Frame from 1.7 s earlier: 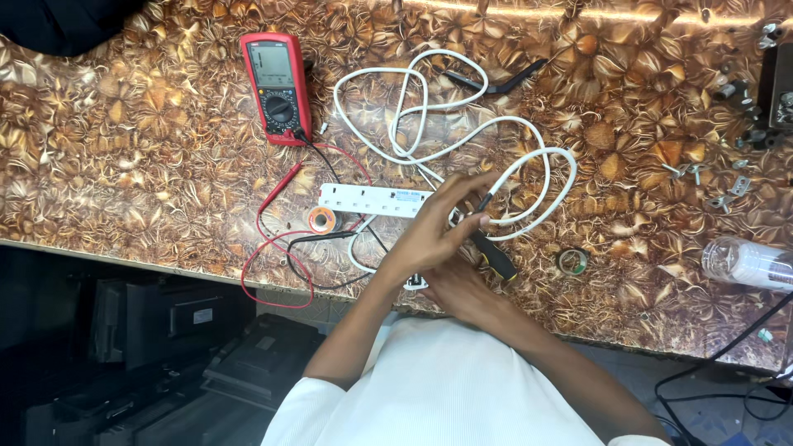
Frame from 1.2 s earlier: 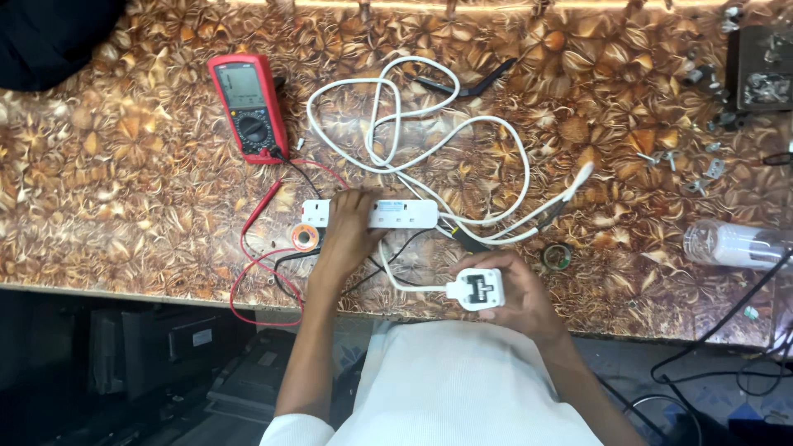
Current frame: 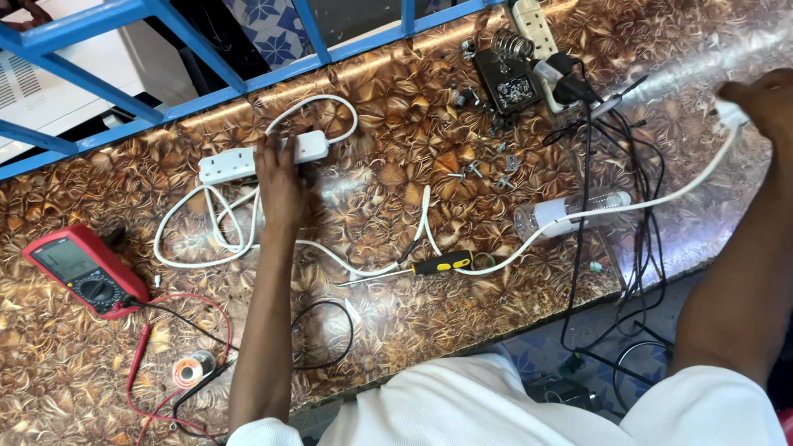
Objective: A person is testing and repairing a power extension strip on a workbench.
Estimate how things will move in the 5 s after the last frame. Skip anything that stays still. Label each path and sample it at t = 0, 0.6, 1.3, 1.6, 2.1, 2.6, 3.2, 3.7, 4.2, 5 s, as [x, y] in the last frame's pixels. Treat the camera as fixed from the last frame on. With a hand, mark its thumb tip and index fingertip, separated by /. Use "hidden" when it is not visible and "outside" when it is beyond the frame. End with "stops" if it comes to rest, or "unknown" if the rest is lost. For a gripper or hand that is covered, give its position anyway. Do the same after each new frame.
white power strip: [264, 157] [256, 157] [256, 157] [256, 157] [256, 157] [256, 157] [256, 157] [256, 157] [256, 157] [263, 204]
white three-pin plug: hidden [596, 29] [566, 16] [569, 10] outside [544, 10] [534, 17] [530, 16] [490, 20] hidden
black and yellow screwdriver: [436, 264] [436, 264] [436, 264] [436, 264] [484, 172] [493, 217] [485, 237] [476, 236] stops
left hand: [303, 175]/[295, 136] [421, 253]/[428, 227] [392, 271]/[392, 248] [425, 256]/[430, 241] [470, 213]/[471, 186] [471, 225]/[474, 216] [461, 246]/[467, 234] [459, 247]/[463, 228] [380, 259]/[384, 251] [143, 334]/[170, 304]

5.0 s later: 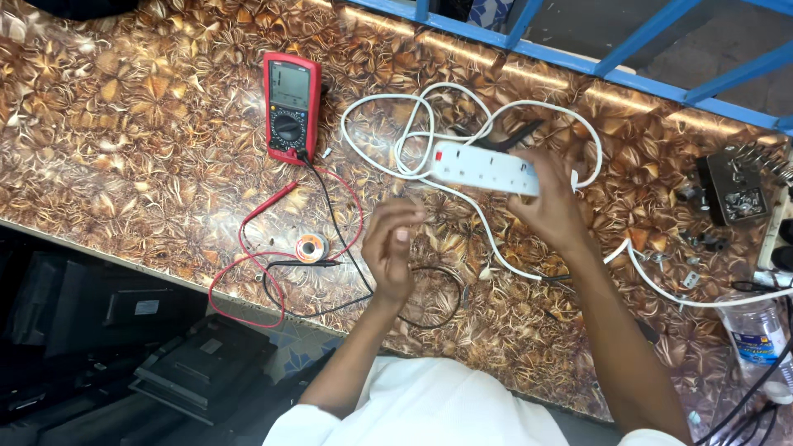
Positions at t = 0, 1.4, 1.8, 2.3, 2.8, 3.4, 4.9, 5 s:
white power strip: [486, 170] [531, 281] [530, 283] [533, 287] [535, 292] [535, 291] [494, 269] [484, 262]
left hand: [402, 234]/[425, 221] [537, 342]/[558, 356] [520, 324]/[558, 344] [504, 286]/[531, 319] [492, 284]/[529, 316] [509, 291]/[537, 309] [549, 291]/[507, 236] [538, 278]/[509, 232]
right hand: [513, 199]/[511, 157] [518, 304]/[517, 252] [513, 292]/[515, 249] [544, 276]/[522, 242] [546, 279]/[521, 248] [538, 280]/[522, 247] [511, 273]/[507, 235] [504, 280]/[508, 237]

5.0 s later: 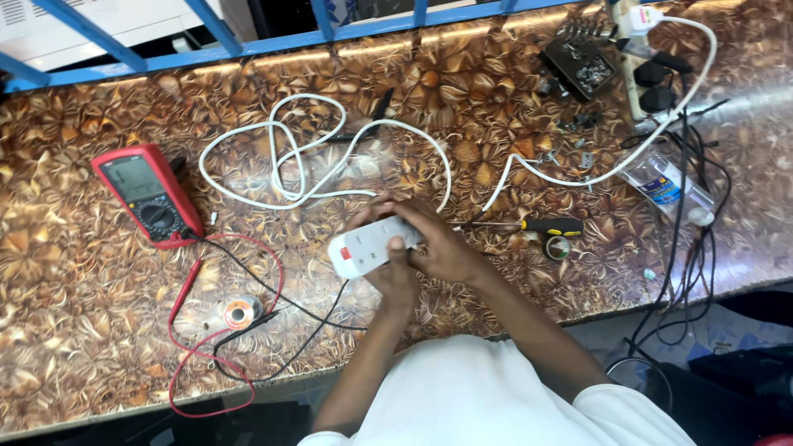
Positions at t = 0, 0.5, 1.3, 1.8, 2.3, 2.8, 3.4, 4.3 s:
white power strip: [378, 244] [331, 255] [338, 258] stops
black plug with cord: [649, 74] [649, 74] [650, 81] [652, 78] [663, 76] [661, 76] [702, 78] [755, 105]
left hand: [401, 239]/[365, 211] [280, 267]/[301, 224] [290, 263]/[307, 230] [292, 262]/[308, 231] [292, 263]/[309, 234] [294, 260]/[311, 233] [298, 260]/[313, 234] [299, 269]/[314, 233]
right hand: [401, 251]/[383, 211] [772, 79]/[765, 80] [646, 90]/[654, 75] [646, 92]/[652, 64] [654, 88]/[660, 71] [657, 81]/[658, 54] [704, 92]/[699, 56] [760, 124]/outside

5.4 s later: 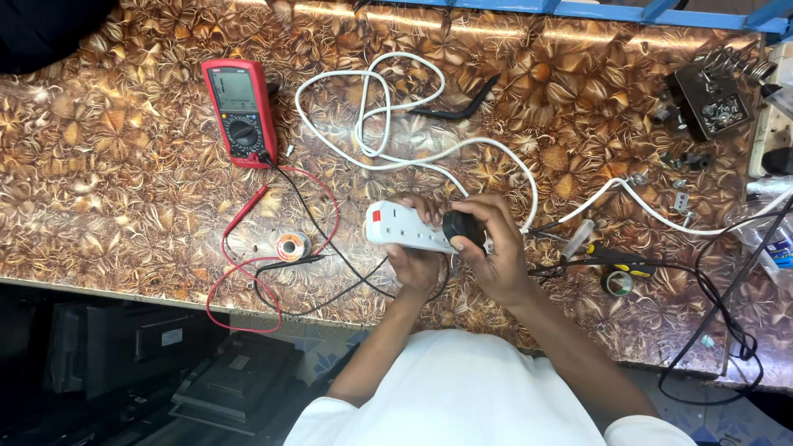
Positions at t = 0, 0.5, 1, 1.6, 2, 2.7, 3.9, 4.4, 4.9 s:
white power strip: [419, 230] [451, 228] [468, 233] [473, 225] [474, 224] [474, 226] [476, 218] stops
black plug with cord: [462, 228] [488, 226] [506, 237] [476, 261] [469, 263] [468, 267] [476, 262] [472, 264] [471, 270]
left hand: [387, 251]/[409, 202] [466, 270]/[441, 229] [420, 269]/[443, 235] [458, 257]/[462, 225] [456, 242]/[463, 223] [454, 240]/[461, 222] [473, 236]/[478, 219] [471, 229]/[478, 215] [462, 223]/[474, 216]
right hand: [460, 237]/[456, 202] [506, 233]/[491, 203] [524, 246]/[511, 214] [479, 267]/[471, 241] [462, 266]/[462, 245] [455, 274]/[456, 249] [466, 269]/[466, 246] [465, 272]/[461, 245] [461, 283]/[460, 256]

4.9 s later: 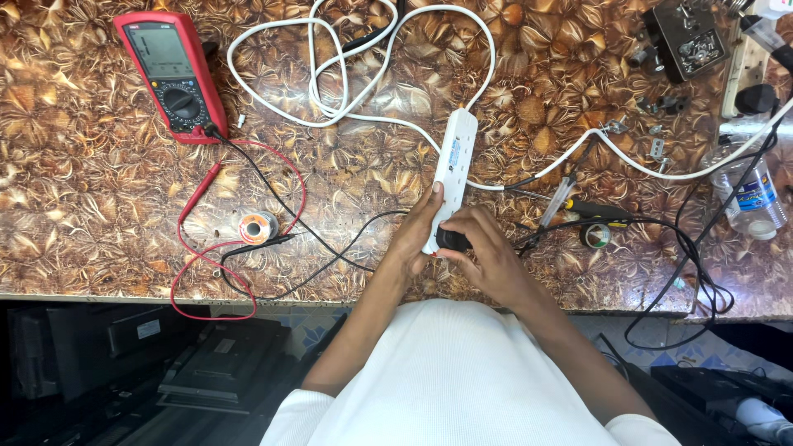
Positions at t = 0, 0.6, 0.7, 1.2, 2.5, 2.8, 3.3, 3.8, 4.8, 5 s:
black plug with cord: [451, 238] [452, 237] [453, 237] [456, 235] [451, 235] [446, 245] [459, 217] stops
left hand: [439, 188]/[450, 178] [439, 189]/[448, 178] [440, 190]/[450, 179] [454, 197]/[455, 181] [447, 189]/[442, 181] [443, 195]/[444, 180] [418, 206]/[446, 206] [408, 204]/[439, 209] [429, 202]/[458, 212] [447, 198]/[461, 205]
right hand: [441, 252]/[439, 224] [440, 252]/[441, 229] [440, 252]/[441, 229] [445, 253]/[443, 220] [450, 252]/[443, 223] [444, 263]/[436, 227] [459, 239]/[452, 195] [455, 237]/[443, 199] [451, 236]/[440, 202] [448, 234]/[444, 197]

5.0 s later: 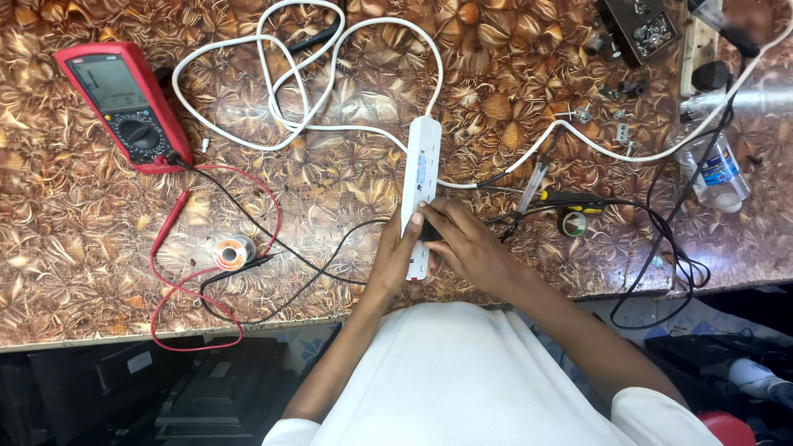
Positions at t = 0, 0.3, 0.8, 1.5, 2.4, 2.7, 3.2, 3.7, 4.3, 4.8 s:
white power strip: [420, 196] [422, 192] [420, 199] [415, 204] [416, 211] [415, 211] [410, 214] [419, 216] [423, 215] [417, 207]
black plug with cord: [429, 227] [431, 222] [426, 233] [421, 239] [433, 212] [432, 214] [417, 212] [426, 218] [425, 217] [423, 204]
left hand: [419, 208]/[436, 211] [422, 206]/[438, 209] [416, 200]/[429, 191] [410, 194]/[433, 205] [403, 206]/[429, 205] [430, 218]/[422, 207] [427, 211]/[416, 210] [423, 218]/[421, 211] [424, 214]/[429, 209] [424, 205]/[431, 205]
right hand: [426, 242]/[417, 206] [429, 240]/[422, 201] [424, 252]/[422, 217] [422, 257]/[418, 224] [438, 231]/[435, 193] [437, 230]/[429, 192] [431, 231]/[419, 196] [423, 238]/[423, 189] [429, 227]/[424, 185] [431, 216]/[438, 175]

